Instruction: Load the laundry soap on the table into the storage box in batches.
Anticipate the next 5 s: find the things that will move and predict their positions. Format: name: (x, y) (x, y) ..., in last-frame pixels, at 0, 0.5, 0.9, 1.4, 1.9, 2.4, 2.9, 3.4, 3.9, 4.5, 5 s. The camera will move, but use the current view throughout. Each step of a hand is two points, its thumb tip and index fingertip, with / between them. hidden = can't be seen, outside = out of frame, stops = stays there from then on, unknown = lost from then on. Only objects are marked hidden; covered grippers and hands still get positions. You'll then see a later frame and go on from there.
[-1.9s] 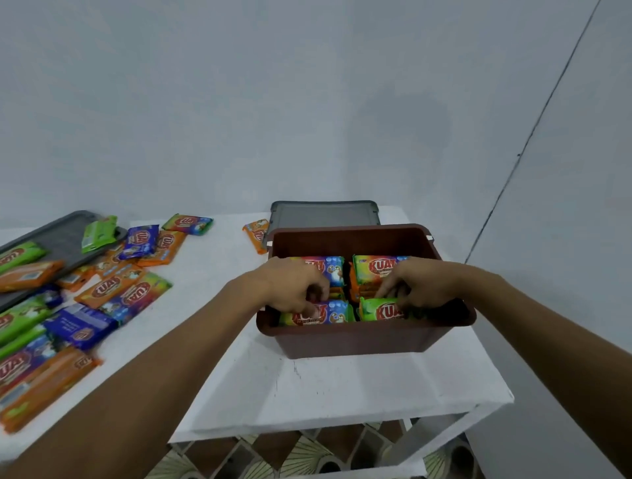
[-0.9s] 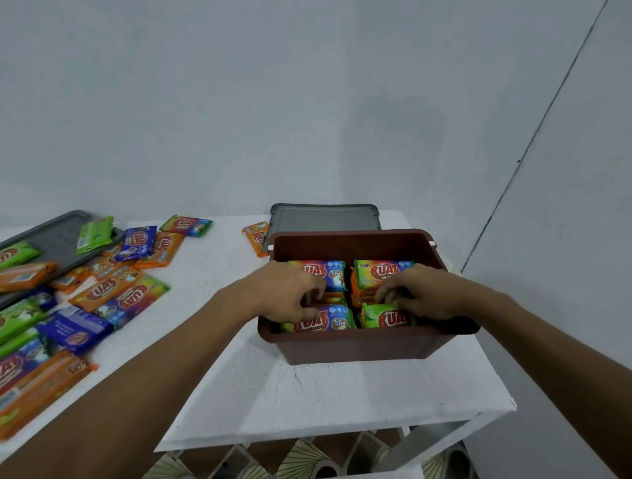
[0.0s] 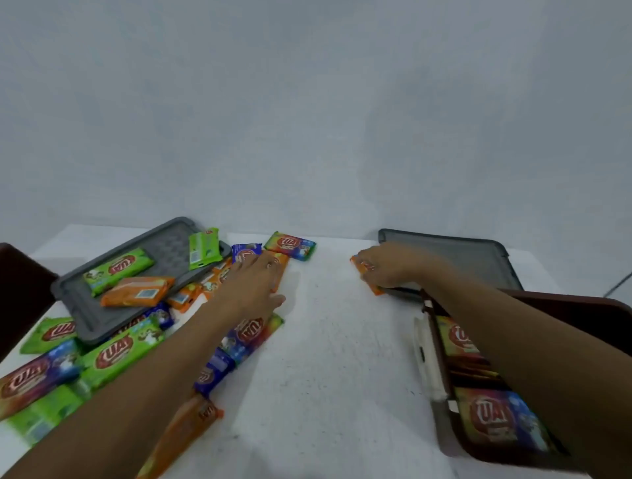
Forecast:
orange soap packet: (367, 274) (335, 292) (340, 298) (351, 273) (494, 295) (550, 346) (545, 336) (540, 334) (540, 333) (539, 332) (543, 335)
blue soap packet: (246, 253) (261, 272) (260, 276) (279, 269) (396, 271) (490, 341) (481, 335) stops
left hand: (285, 295)/(281, 266) (253, 285)/(268, 258) (249, 283)/(272, 256) (281, 288)/(292, 251) (413, 296)/(407, 259) (510, 364)/(506, 322) (490, 361)/(495, 316) (493, 365)/(498, 316) (490, 362)/(496, 315) (484, 364)/(496, 309) (490, 344)/(473, 325)
right hand: (364, 271)/(359, 260) (335, 292)/(315, 273) (326, 304)/(324, 269) (348, 269)/(346, 252) (506, 296)/(510, 277) (592, 362)/(572, 340) (573, 365)/(565, 329) (572, 367)/(569, 325) (571, 368)/(566, 323) (571, 368)/(565, 323) (556, 353)/(551, 331)

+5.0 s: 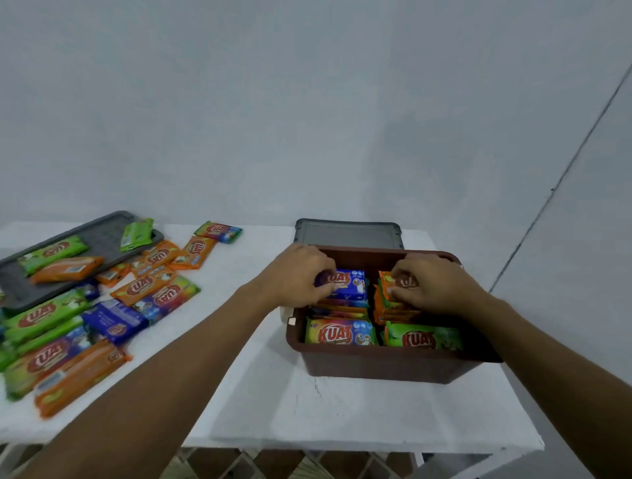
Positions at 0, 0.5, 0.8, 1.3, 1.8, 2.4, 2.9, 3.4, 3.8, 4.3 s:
blue soap packet: (115, 321) (118, 323) (120, 324) (123, 296) (125, 301) (153, 282) (289, 258) (348, 328) (350, 329) (353, 338)
rainbow soap packet: (167, 297) (167, 297) (162, 297) (201, 302) (208, 296) (211, 261) (376, 279) (416, 332) (418, 333) (418, 340)
left hand: (338, 283)/(333, 273) (156, 308)/(161, 290) (99, 333)/(133, 302) (120, 282)/(125, 286) (133, 299)/(130, 288) (149, 268)/(160, 254) (288, 239)/(291, 239) (365, 316)/(344, 309) (366, 319)/(351, 313) (365, 326)/(368, 314)
right hand: (386, 287)/(391, 275) (222, 276)/(221, 266) (175, 313)/(161, 287) (184, 305)/(216, 286) (183, 309)/(226, 275) (198, 267)/(210, 231) (379, 280)/(368, 258) (422, 323)/(407, 313) (422, 313)/(409, 316) (418, 325)/(408, 322)

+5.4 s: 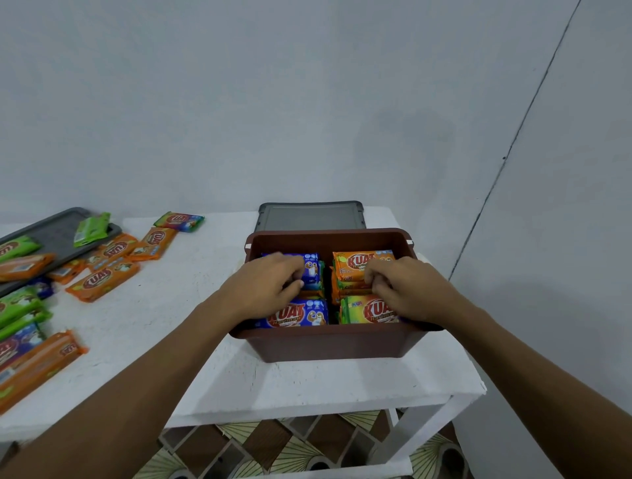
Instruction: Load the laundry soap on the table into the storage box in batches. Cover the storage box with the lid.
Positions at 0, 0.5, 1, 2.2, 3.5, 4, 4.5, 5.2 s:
brown storage box: (334, 296) (334, 296) (334, 296) (334, 296) (326, 324) (302, 298) (300, 300) (308, 293)
grey box lid: (310, 216) (310, 216) (310, 216) (321, 182) (324, 268) (302, 244) (296, 245) (305, 242)
left hand: (304, 280)/(299, 278) (294, 280)/(307, 253) (299, 227)/(290, 218) (224, 147)/(253, 176) (253, 251)/(230, 238) (240, 234)/(224, 231) (214, 230)/(218, 222) (222, 246)/(223, 227)
right hand: (370, 280)/(368, 282) (374, 276)/(359, 264) (362, 221)/(349, 225) (408, 143)/(380, 167) (381, 250)/(401, 238) (351, 229)/(372, 226) (361, 235)/(368, 223) (295, 250)/(308, 242)

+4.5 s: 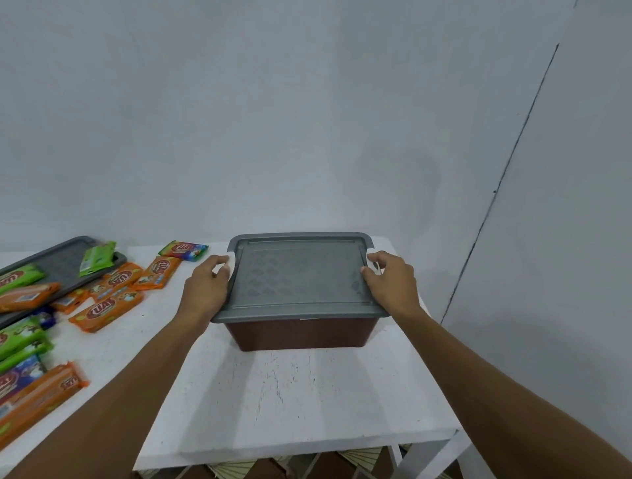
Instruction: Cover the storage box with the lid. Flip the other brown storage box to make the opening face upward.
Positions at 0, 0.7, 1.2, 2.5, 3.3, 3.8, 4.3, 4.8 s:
brown storage box: (303, 330) (207, 292) stops
grey box lid: (300, 276) (156, 249) stops
rainbow soap packet: hidden hidden outside (2, 355) (29, 353) stops
rainbow soap packet: (18, 378) (18, 378) hidden (106, 343) (117, 340) stops
green soap packet: hidden hidden outside (13, 401) (3, 394) stops
left hand: (222, 261)/(226, 253) (230, 277)/(230, 258) (52, 362)/(67, 330) (43, 361)/(48, 329) outside outside outside outside
right hand: (364, 267)/(370, 255) (301, 281)/(313, 273) (155, 300)/(162, 265) (83, 365)/(119, 331) outside outside outside outside

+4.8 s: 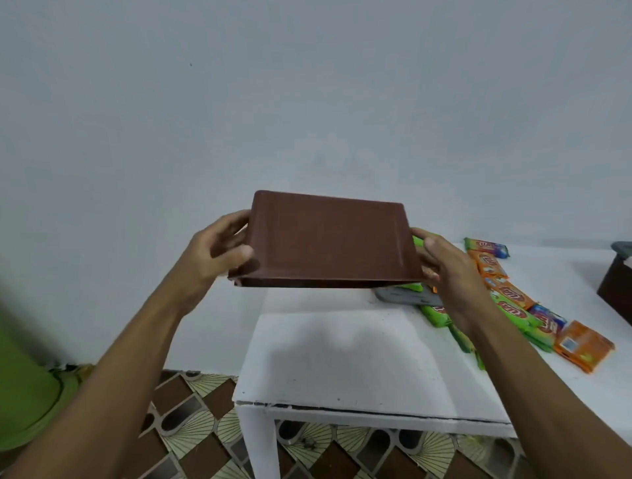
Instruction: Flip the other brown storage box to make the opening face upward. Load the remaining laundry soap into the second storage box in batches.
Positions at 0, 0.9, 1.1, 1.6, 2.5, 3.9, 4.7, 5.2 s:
brown storage box: (329, 240) (346, 319) (348, 311) (349, 323) (347, 304) stops
green soap packet: (406, 267) (406, 267) (406, 267) (406, 267) (406, 267) (409, 238) (320, 291) (322, 311)
orange soap packet: (449, 273) (449, 273) (449, 273) (449, 273) (449, 273) (463, 246) (370, 303) (366, 304)
left hand: (259, 246)/(260, 211) (292, 240)/(273, 232) (306, 272)/(278, 242) (321, 290)/(301, 256) (359, 264)/(343, 243) (398, 250)/(398, 229) (319, 309)/(324, 280) (312, 311)/(331, 291)
right hand: (423, 240)/(407, 230) (422, 239)/(429, 272) (413, 267)/(415, 271) (387, 294)/(401, 264) (437, 272)/(427, 267) (457, 242)/(454, 234) (374, 313)/(369, 287) (371, 298)/(368, 290)

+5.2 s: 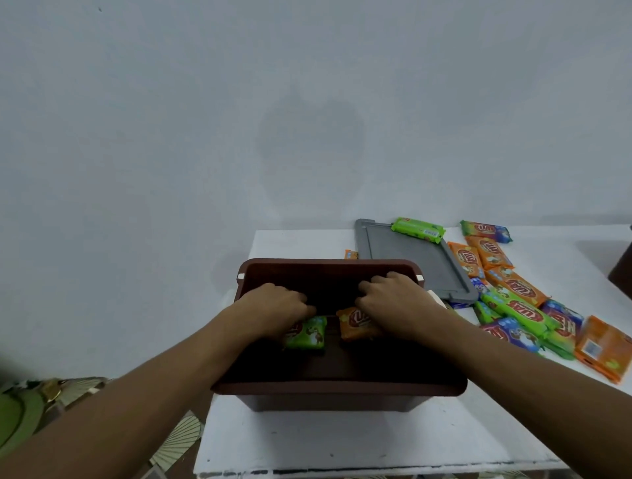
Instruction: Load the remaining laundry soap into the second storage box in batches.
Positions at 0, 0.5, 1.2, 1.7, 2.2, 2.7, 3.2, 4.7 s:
rainbow soap packet: (512, 334) (512, 334) (512, 334) (512, 334) (520, 345) (524, 339) (550, 304) (293, 371)
green soap packet: (519, 310) (519, 310) (519, 310) (526, 312) (533, 314) (563, 319) (579, 299) (366, 373)
left hand: (292, 335)/(314, 305) (300, 332)/(316, 308) (298, 322)/(308, 306) (369, 280)/(367, 266) (526, 330)/(510, 303) (537, 364)/(516, 312) (551, 329)/(534, 285) (309, 359)/(313, 353)
right hand: (363, 315)/(360, 302) (352, 289)/(366, 282) (372, 308)/(380, 304) (435, 291)/(433, 283) (548, 342)/(545, 312) (572, 341)/(572, 304) (579, 302)/(570, 285) (383, 347)/(380, 342)

